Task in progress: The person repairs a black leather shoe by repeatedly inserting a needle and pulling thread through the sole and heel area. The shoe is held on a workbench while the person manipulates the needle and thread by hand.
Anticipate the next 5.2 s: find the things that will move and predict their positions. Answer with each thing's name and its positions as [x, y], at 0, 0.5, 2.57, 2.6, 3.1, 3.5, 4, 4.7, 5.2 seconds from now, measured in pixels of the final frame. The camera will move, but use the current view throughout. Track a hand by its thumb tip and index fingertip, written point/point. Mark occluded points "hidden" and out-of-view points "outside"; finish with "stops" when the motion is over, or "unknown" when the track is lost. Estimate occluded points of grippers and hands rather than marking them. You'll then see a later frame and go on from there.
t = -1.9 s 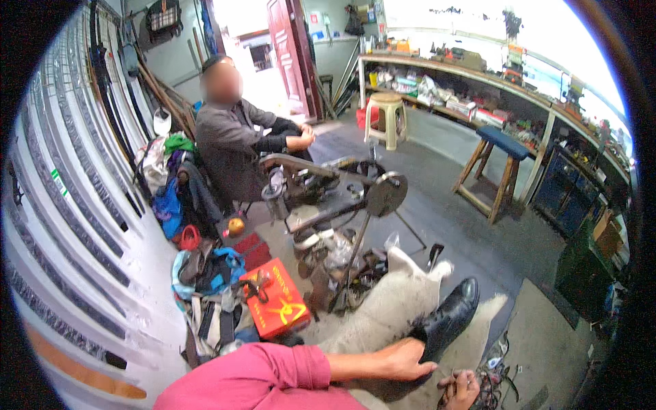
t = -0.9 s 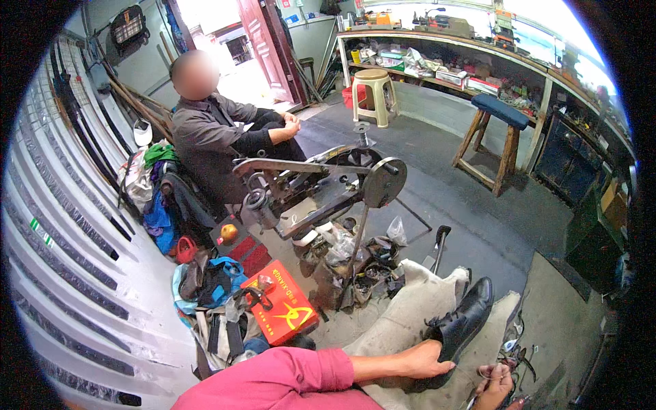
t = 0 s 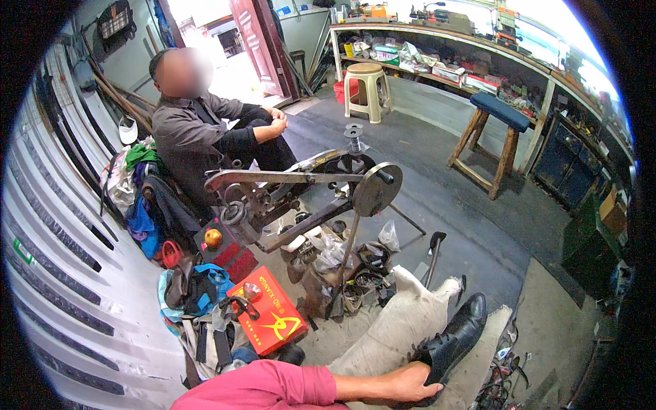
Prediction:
left hand: [446, 386]/[420, 384] [442, 382]/[438, 366] [440, 380]/[434, 374] [440, 379]/[435, 373] [435, 381]/[434, 372] [433, 381]/[429, 375] [438, 381]/[431, 376] [435, 380]/[428, 374] [434, 380]/[435, 369]
right hand: outside outside [456, 359]/[458, 347] [455, 359]/[458, 348] [452, 359]/[457, 348] [452, 360]/[457, 349] [455, 359]/[458, 348] [457, 361]/[460, 349] [451, 358]/[454, 355]

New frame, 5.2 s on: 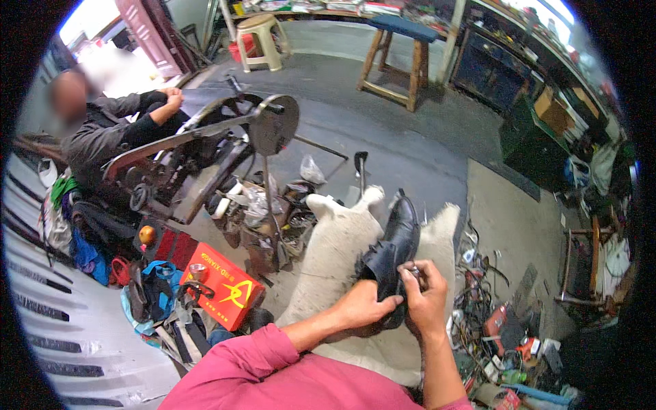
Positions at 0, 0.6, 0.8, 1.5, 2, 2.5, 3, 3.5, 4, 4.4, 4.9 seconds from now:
stitching awl needle: [415, 274] [425, 272] [422, 277] [422, 275] [424, 276] [423, 276] [423, 274] [420, 277] [428, 283] [424, 291] [426, 293]
left hand: [399, 300]/[396, 288] [405, 296]/[394, 296] [404, 297]/[395, 297] [404, 295]/[391, 297] [404, 295]/[388, 299] [404, 296]/[392, 294] [403, 296]/[386, 297] [404, 293]/[389, 294] [405, 293]/[389, 294] [402, 293]/[387, 296] [405, 286]/[389, 287]
right hand: [406, 272]/[409, 268] [417, 271]/[414, 263] [414, 277]/[409, 271] [411, 274]/[406, 269] [412, 275]/[406, 271] [412, 277]/[406, 272] [412, 271]/[412, 268] [409, 275]/[405, 269] [416, 285]/[414, 282] [412, 293]/[413, 288] [413, 295]/[416, 291]

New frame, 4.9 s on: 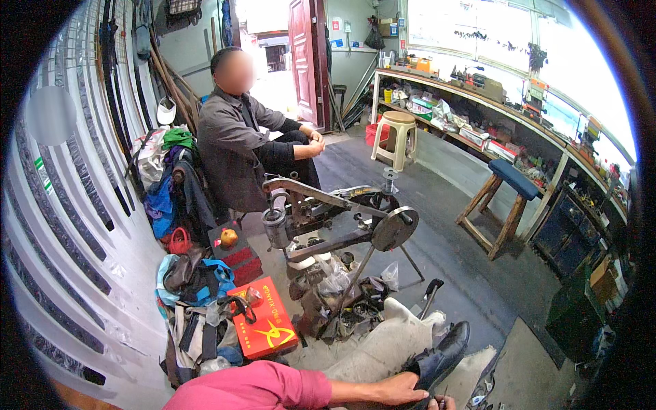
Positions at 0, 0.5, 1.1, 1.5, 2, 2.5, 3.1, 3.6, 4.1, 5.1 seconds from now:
stitching awl needle: [443, 403] [447, 402] outside outside outside [462, 409] [473, 393] [453, 391] stops
left hand: [428, 394]/[412, 391] [440, 382]/[423, 381] [429, 384]/[423, 379] [436, 374]/[433, 375] [428, 388]/[425, 383] [434, 385]/[424, 371] [436, 384]/[426, 375] [434, 384]/[425, 378] [435, 384]/[424, 380] [435, 382]/[424, 373]
right hand: [433, 400]/[435, 399] [437, 398]/[436, 401] outside outside outside outside [464, 386]/[472, 378] [442, 388]/[444, 388] stops

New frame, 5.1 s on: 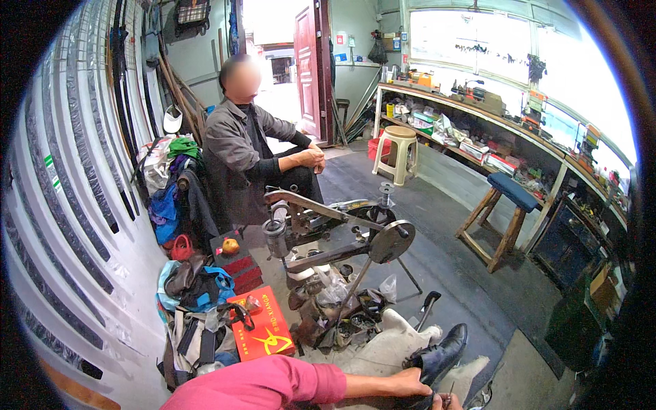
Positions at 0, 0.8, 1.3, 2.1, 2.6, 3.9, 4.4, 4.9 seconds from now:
black leather shoe: [436, 360] [432, 365] [431, 364] [432, 363] [436, 366] [433, 375] [421, 377] [439, 375]
stitching awl needle: [447, 400] outside outside [425, 407] [433, 409] outside outside hidden
left hand: [429, 391]/[419, 382] [422, 400]/[419, 390] [418, 395]/[417, 391] [419, 396]/[418, 394] [421, 403]/[412, 401] [414, 405]/[418, 399] outside/[397, 405] outside
right hand: [437, 396]/[436, 397] outside outside/[425, 409] outside/[429, 404] outside/[429, 405] outside outside outside

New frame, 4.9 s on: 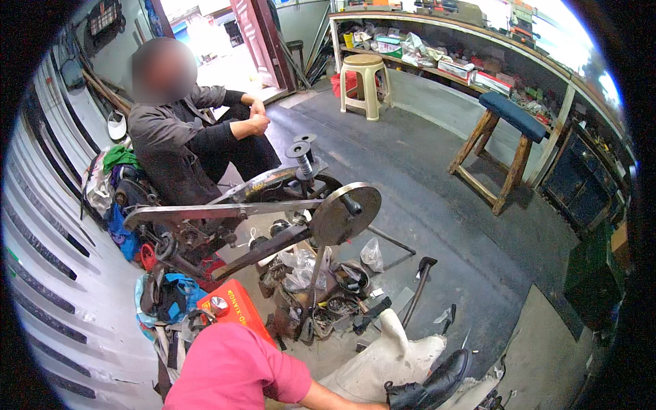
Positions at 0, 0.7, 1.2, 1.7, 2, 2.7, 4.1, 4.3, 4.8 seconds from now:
black leather shoe: [430, 386] [435, 384] [423, 396] [432, 388] [426, 394] outside [418, 402] [414, 408] [419, 398]

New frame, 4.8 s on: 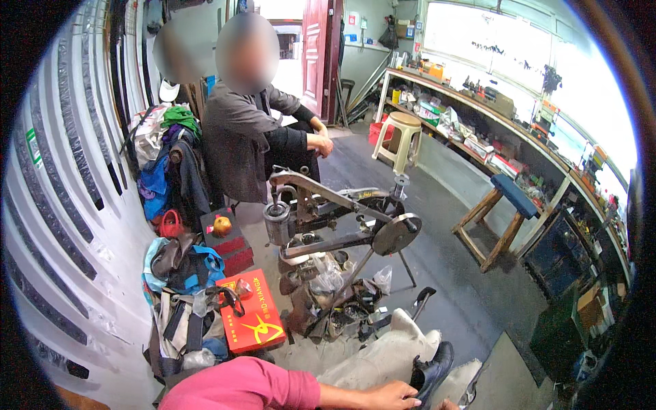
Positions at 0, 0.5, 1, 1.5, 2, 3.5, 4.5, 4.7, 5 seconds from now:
stitching awl needle: hidden hidden hidden outside outside outside [438, 409] outside outside
tan sewing thread: hidden hidden hidden hidden [416, 379] [427, 386] [364, 335] [366, 347] [333, 318]
left hand: [415, 404]/[405, 401] [420, 403]/[408, 402] outside/[410, 388] outside/[409, 395] [413, 341]/[407, 357] [421, 392]/[421, 390] [352, 270]/[359, 282] [361, 271]/[361, 283] [325, 239]/[323, 251]
right hand: outside/[429, 409] outside outside outside outside outside [425, 409]/[430, 408] outside outside

